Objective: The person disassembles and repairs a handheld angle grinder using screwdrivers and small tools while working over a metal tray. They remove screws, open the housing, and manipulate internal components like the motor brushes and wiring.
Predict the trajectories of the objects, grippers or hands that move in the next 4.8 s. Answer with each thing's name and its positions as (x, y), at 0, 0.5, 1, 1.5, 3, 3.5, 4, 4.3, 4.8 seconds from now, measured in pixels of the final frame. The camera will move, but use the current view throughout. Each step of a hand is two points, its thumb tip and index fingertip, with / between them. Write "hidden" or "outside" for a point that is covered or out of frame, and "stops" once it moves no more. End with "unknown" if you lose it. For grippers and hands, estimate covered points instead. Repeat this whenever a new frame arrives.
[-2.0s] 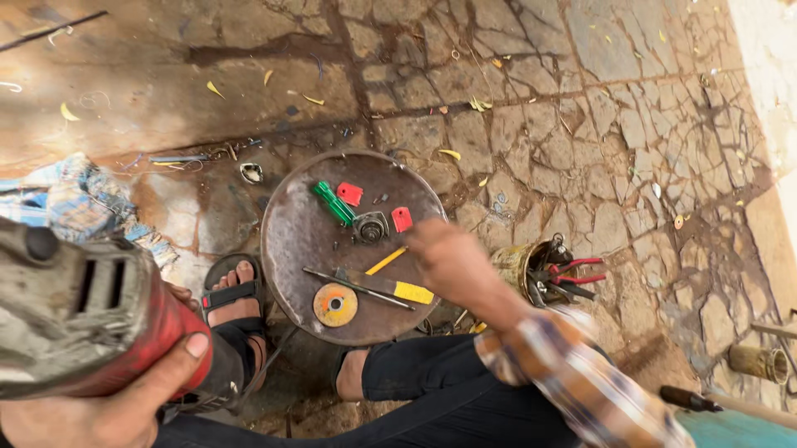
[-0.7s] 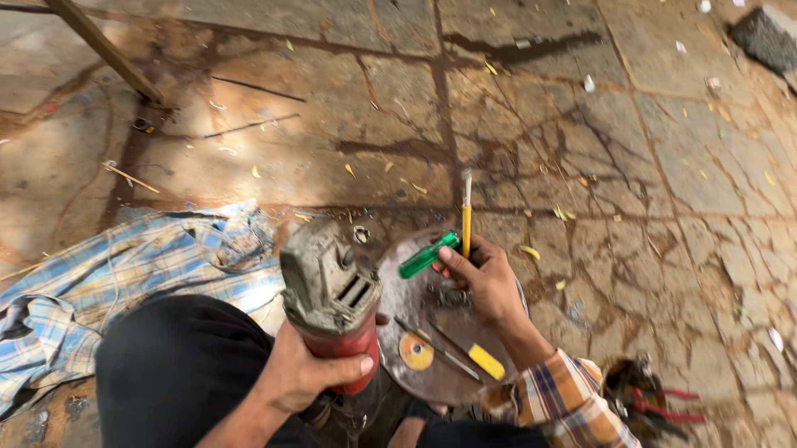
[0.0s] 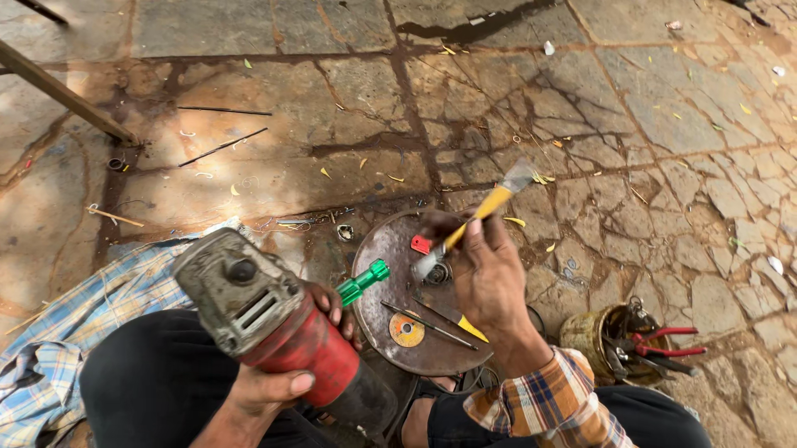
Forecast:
red and black angle grinder: (293, 346) (296, 351) (290, 351) (300, 345) (337, 351) (339, 358) (348, 357) stops
green screwdriver handle: (357, 285) (361, 295) (355, 292) (360, 297) (632, 306) (571, 323) (570, 335) (571, 324) (620, 340)
yellow screwdriver shaft: (478, 215) (473, 225) (472, 227) (444, 249) (490, 332) (430, 357) (428, 361) (431, 357) (463, 358)
left hand: (306, 381)/(323, 301) (303, 397)/(326, 318) (302, 394)/(320, 313) (304, 386)/(322, 311) (369, 367)/(353, 322) (375, 378)/(356, 326) (380, 373)/(364, 328) stops
right hand: (479, 226)/(461, 220) (466, 230)/(456, 225) (461, 231)/(460, 223) (425, 261)/(426, 251) (579, 282)/(580, 265) (565, 317)/(574, 303) (571, 336)/(561, 304) (567, 328)/(567, 291) (621, 313)/(602, 280)

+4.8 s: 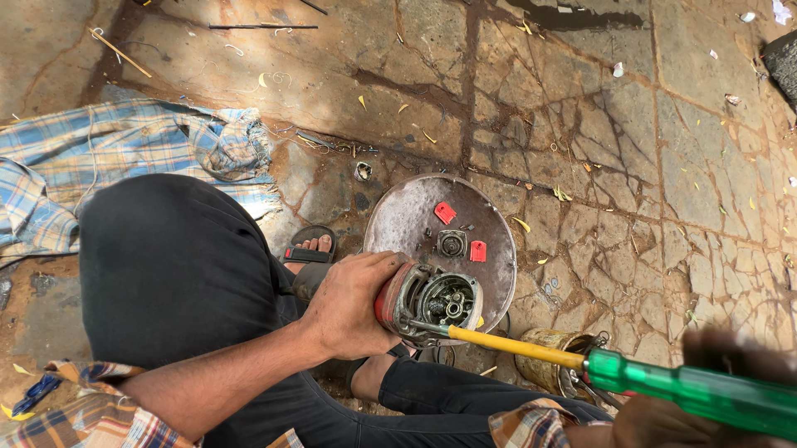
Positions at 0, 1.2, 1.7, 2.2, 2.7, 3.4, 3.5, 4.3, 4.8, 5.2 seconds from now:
red and black angle grinder: (389, 299) (385, 298) (382, 289) (336, 217) (320, 228) (324, 229) (318, 231) (319, 230) (318, 231) (318, 224)
green screwdriver handle: (691, 392) (680, 394) (637, 436) (508, 418) (513, 395) (476, 427) (484, 424) (479, 415) (482, 403) (471, 405)
yellow screwdriver shaft: (513, 347) (507, 346) (518, 381) (452, 360) (452, 349) (430, 370) (428, 372) (428, 366) (429, 359) (423, 357)
left hand: (409, 328)/(412, 274) (409, 327)/(413, 267) (392, 331)/(416, 260) (339, 262)/(395, 222) (323, 277)/(378, 228) (328, 282)/(374, 239) (327, 285)/(377, 244) (320, 286)/(368, 240) (320, 285)/(372, 240) (318, 279)/(374, 235)
right hand: (697, 368)/(684, 330) (718, 362)/(714, 331) (678, 401)/(679, 370) (488, 423)/(505, 382) (491, 400)/(490, 364) (470, 406)/(460, 422) (458, 429)/(458, 407) (455, 417)/(465, 378) (456, 397)/(480, 384) (454, 397)/(462, 397)

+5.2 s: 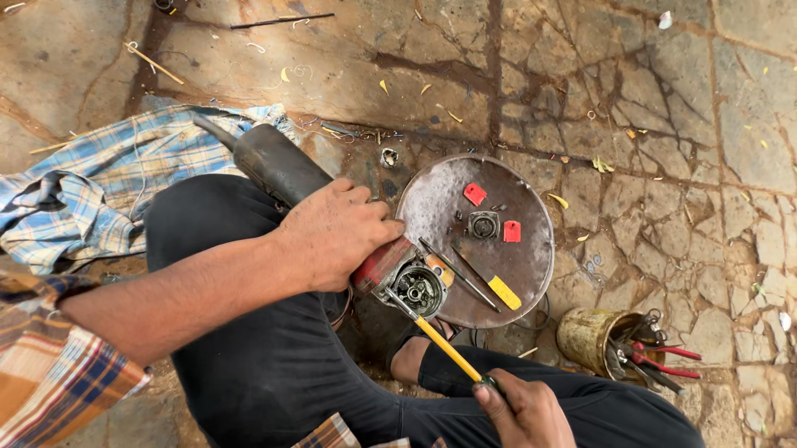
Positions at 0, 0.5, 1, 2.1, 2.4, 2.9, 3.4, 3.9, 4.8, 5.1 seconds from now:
red and black angle grinder: (339, 224) (339, 221) (337, 222) (336, 233) (335, 233) (342, 249) (332, 228) (335, 225) (333, 221) (328, 221)
green screwdriver handle: (498, 397) (494, 413) (491, 408) (482, 400) (482, 402) (470, 396) (459, 390) (474, 406) (467, 405) (468, 403)
yellow screwdriver shaft: (448, 350) (443, 363) (441, 358) (437, 363) (435, 363) (403, 355) (419, 355) (422, 359) (427, 359) (421, 358)
left hand: (342, 277)/(394, 233) (344, 267)/(395, 226) (341, 271)/(393, 225) (345, 293)/(388, 244) (343, 293)/(386, 245) (346, 307)/(386, 265) (344, 293)/(380, 243) (342, 284)/(384, 238) (347, 274)/(380, 236) (339, 278)/(377, 239)
right hand: (480, 389)/(489, 389) (469, 404)/(486, 374) (466, 395)/(486, 368) (464, 394)/(482, 383) (460, 394)/(478, 383) (437, 354)/(446, 352) (446, 381)/(452, 378) (439, 416)/(459, 381) (453, 395)/(468, 380) (444, 393)/(439, 403)

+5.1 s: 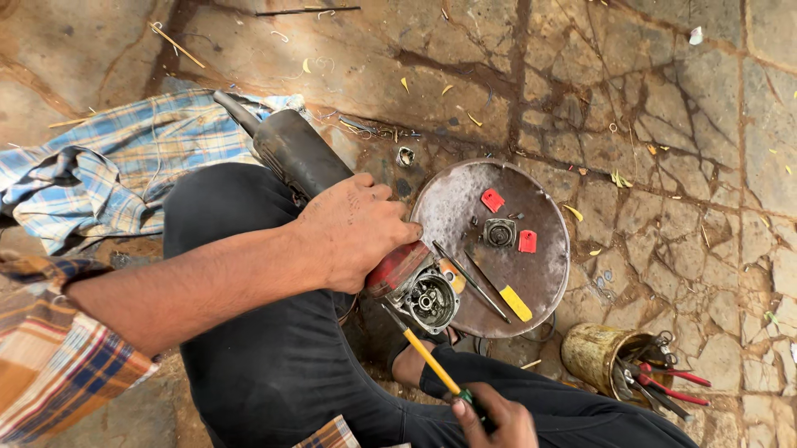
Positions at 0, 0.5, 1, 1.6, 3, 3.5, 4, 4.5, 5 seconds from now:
green screwdriver handle: (477, 412) (475, 410) (527, 424) (522, 420) (525, 418) (511, 416) (522, 417) (506, 422) (516, 423)
yellow screwdriver shaft: (431, 361) (432, 360) (474, 366) (475, 360) (473, 355) (465, 357) (471, 355) (461, 361) (467, 359)
left hand: (358, 277)/(399, 240) (363, 268)/(427, 233) (377, 258)/(412, 244) (375, 254)/(416, 240) (371, 255)/(416, 241) (369, 254)/(415, 242) (365, 256)/(414, 241) (367, 261)/(413, 245) (365, 262)/(414, 249)
right hand: (453, 399)/(446, 409) (467, 397)/(473, 407) (503, 409)/(519, 382) (498, 406)/(516, 377) (491, 404)/(526, 391) (498, 395)/(504, 395) (497, 400)/(519, 396) (484, 420)/(489, 402) (501, 389)/(510, 393)

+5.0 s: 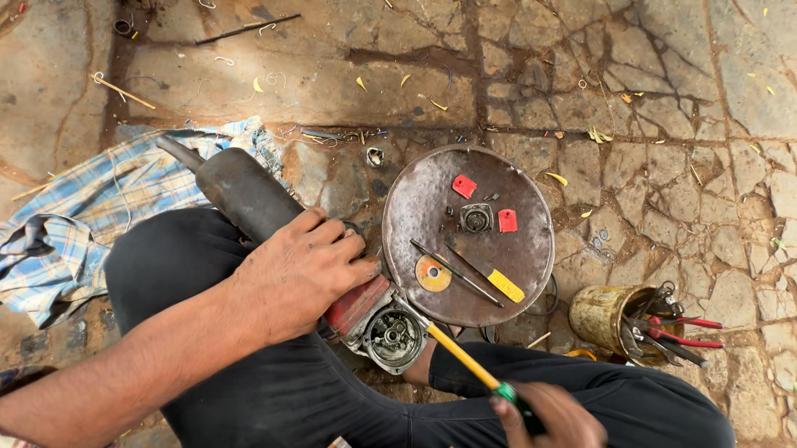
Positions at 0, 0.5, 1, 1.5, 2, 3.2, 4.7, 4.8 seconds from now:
red and black angle grinder: (309, 258) (301, 256) (304, 260) (312, 258) (309, 256) (323, 261) (300, 233) (301, 234)
green screwdriver handle: (519, 409) (514, 408) (502, 401) (511, 397) (587, 397) (476, 344) (530, 377) (539, 375)
yellow screwdriver shaft: (462, 355) (453, 356) (449, 356) (462, 355) (532, 337) (542, 250) (467, 331) (475, 332)
left hand: (325, 290)/(372, 265) (328, 287)/(371, 263) (333, 288)/(372, 265) (345, 285)/(376, 264) (315, 307)/(372, 244) (325, 323)/(396, 240) (312, 277)/(368, 220) (311, 276)/(367, 224)
right hand: (498, 379)/(510, 380) (491, 387)/(496, 387) (496, 369)/(497, 371) (492, 385)/(507, 381) (560, 381)/(557, 375) (482, 338)/(461, 289) (498, 365)/(517, 338) (522, 365)/(533, 344)

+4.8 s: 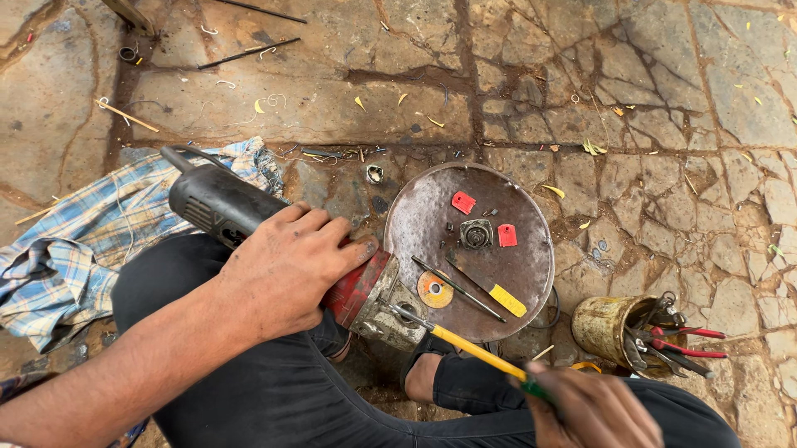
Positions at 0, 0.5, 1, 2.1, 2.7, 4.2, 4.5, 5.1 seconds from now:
red and black angle grinder: (303, 261) (301, 261) (304, 264) (308, 269) (309, 266) (303, 278) (300, 282) (292, 275)
green screwdriver handle: (545, 396) (549, 402) (551, 398) (524, 412) (517, 424) (509, 421) (509, 418) (488, 411)
yellow screwdriver shaft: (478, 353) (476, 359) (478, 354) (466, 369) (459, 374) (458, 377) (454, 374) (443, 372)
left hand: (313, 303)/(367, 249) (314, 297)/(368, 254) (317, 295)/(367, 255) (324, 306)/(366, 270) (321, 298)/(355, 272) (320, 315)/(350, 284) (310, 329)/(349, 290) (330, 301)/(334, 285)
right hand: (528, 386)/(537, 363) (509, 406)/(540, 364) (527, 396)/(555, 372) (515, 410)/(512, 395) (500, 417)/(496, 411) (484, 411)/(495, 400) (490, 407)/(498, 393) (477, 399)/(479, 395)

